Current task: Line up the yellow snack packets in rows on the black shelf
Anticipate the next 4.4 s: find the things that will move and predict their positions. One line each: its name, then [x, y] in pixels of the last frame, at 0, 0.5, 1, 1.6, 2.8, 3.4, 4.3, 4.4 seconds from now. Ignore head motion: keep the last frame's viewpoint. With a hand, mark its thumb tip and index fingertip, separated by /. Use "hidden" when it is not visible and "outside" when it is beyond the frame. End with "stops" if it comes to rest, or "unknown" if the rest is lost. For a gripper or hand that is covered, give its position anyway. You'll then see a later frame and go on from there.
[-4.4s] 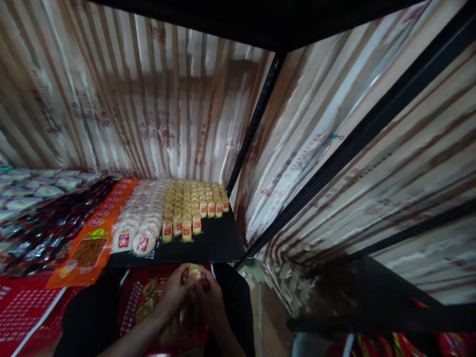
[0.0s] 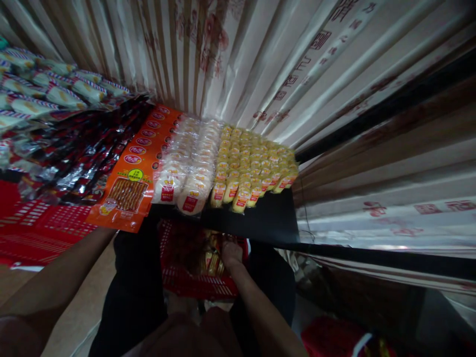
yellow snack packet with red label: hidden hidden [250, 249] [276, 249] [277, 191] stops
right hand: [226, 248]/[220, 241] [216, 256]/[212, 245] [260, 266]/[252, 244] [293, 256]/[289, 234] [284, 196]/[282, 192] [286, 202]/[280, 192] [285, 266]/[277, 252] [274, 275]/[266, 262]

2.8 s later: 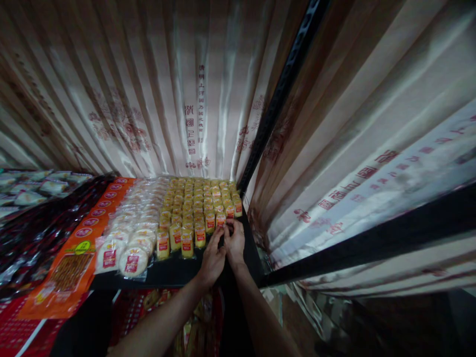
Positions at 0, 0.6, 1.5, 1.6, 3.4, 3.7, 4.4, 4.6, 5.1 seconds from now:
yellow snack packet with red label: hidden hidden hidden hidden hidden hidden hidden [169, 340] [208, 292]
left hand: [223, 249]/[225, 230] [223, 241]/[224, 229] [198, 349]/[211, 344] outside unknown
right hand: [227, 225]/[226, 222] [228, 231]/[223, 223] [228, 308]/[221, 292] [219, 325]/[212, 309] unknown

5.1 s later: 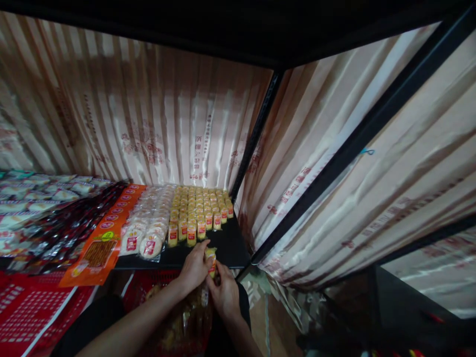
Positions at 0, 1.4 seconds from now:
yellow snack packet with red label: [210, 262] [211, 225]
left hand: [209, 258]/[210, 241] [209, 240]/[213, 232]
right hand: [210, 273]/[212, 260] [216, 231]/[214, 228]

